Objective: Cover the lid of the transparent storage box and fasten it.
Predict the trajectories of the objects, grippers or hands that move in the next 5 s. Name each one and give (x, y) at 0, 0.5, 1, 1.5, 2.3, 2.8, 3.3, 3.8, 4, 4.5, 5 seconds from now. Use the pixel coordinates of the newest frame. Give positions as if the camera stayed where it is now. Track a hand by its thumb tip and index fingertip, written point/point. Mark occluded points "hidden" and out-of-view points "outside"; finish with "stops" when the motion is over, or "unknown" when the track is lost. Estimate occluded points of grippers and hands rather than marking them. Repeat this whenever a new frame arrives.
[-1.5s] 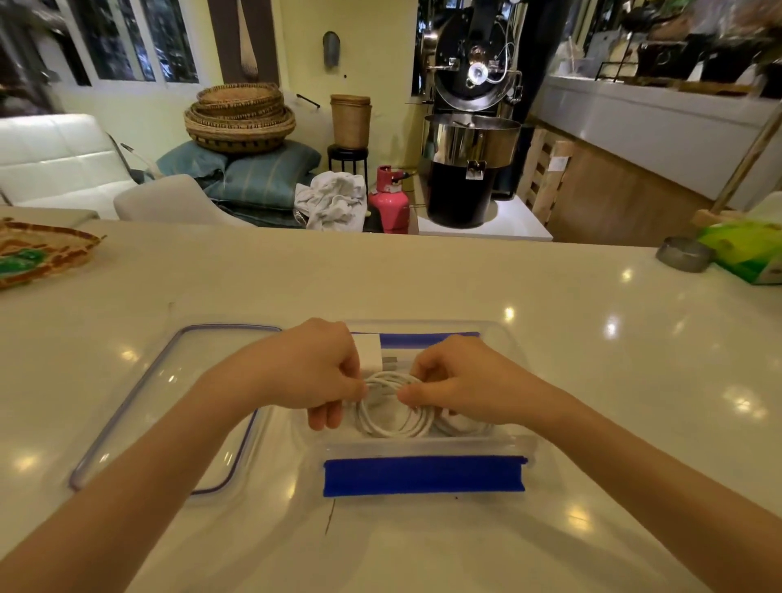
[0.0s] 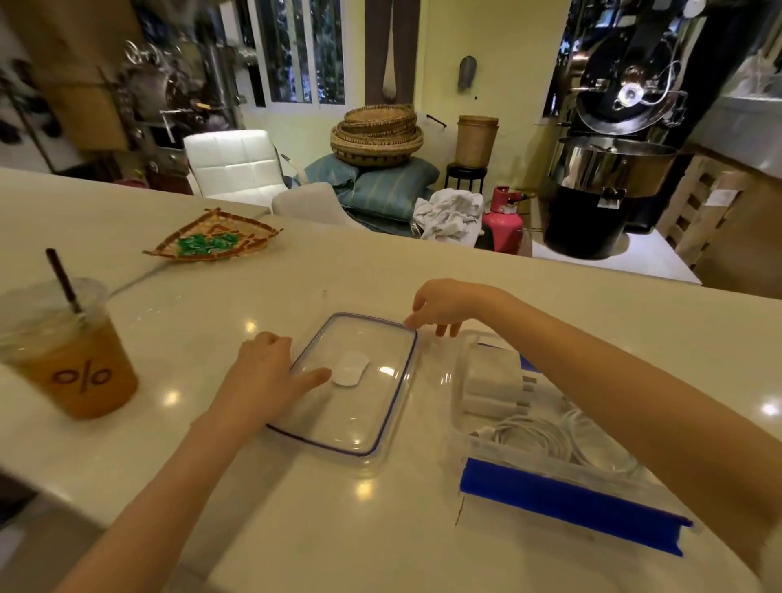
clear plastic lid with blue rim: (348, 383) (355, 351) (494, 248) (624, 362) (608, 414) (629, 428) (609, 431) (630, 449) (633, 449) (623, 424) (583, 405)
left hand: (326, 366)/(291, 345) (294, 320)/(294, 324) (447, 240)/(436, 226) (598, 428)/(594, 394) (575, 481)/(574, 449) (578, 519)/(563, 436) (512, 496)/(556, 426) (561, 486)/(564, 431) (565, 480)/(566, 431) (563, 375)/(558, 364) (525, 336)/(517, 334)
right hand: (406, 323)/(419, 320) (430, 287)/(429, 294) (567, 237)/(553, 235) (691, 326)/(684, 315) (686, 372)/(674, 355) (698, 406)/(665, 371) (621, 523)/(602, 440) (639, 500)/(603, 435) (642, 497)/(605, 437) (633, 391)/(612, 369) (599, 345)/(588, 347)

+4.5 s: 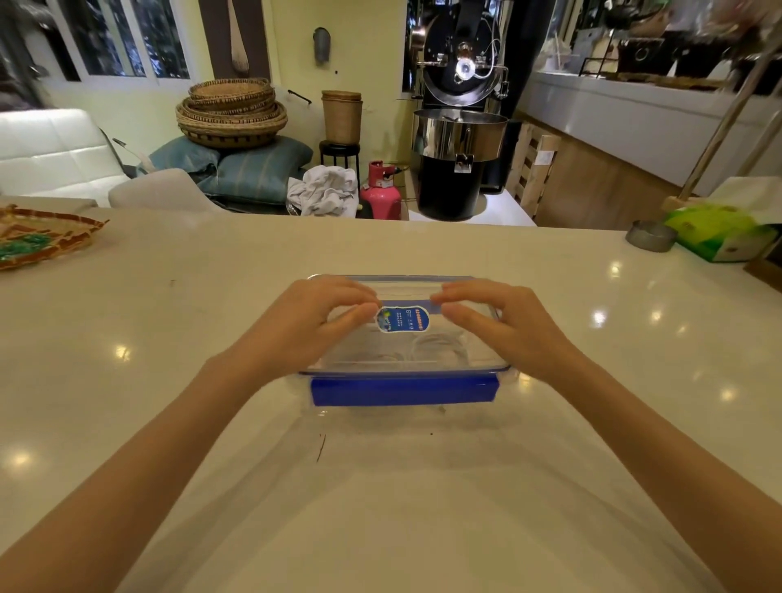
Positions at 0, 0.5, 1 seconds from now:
left hand: (382, 304)/(387, 299) (365, 283)/(363, 285) (364, 290)/(365, 300)
right hand: (441, 307)/(427, 294) (426, 280)/(423, 285) (424, 291)/(420, 299)

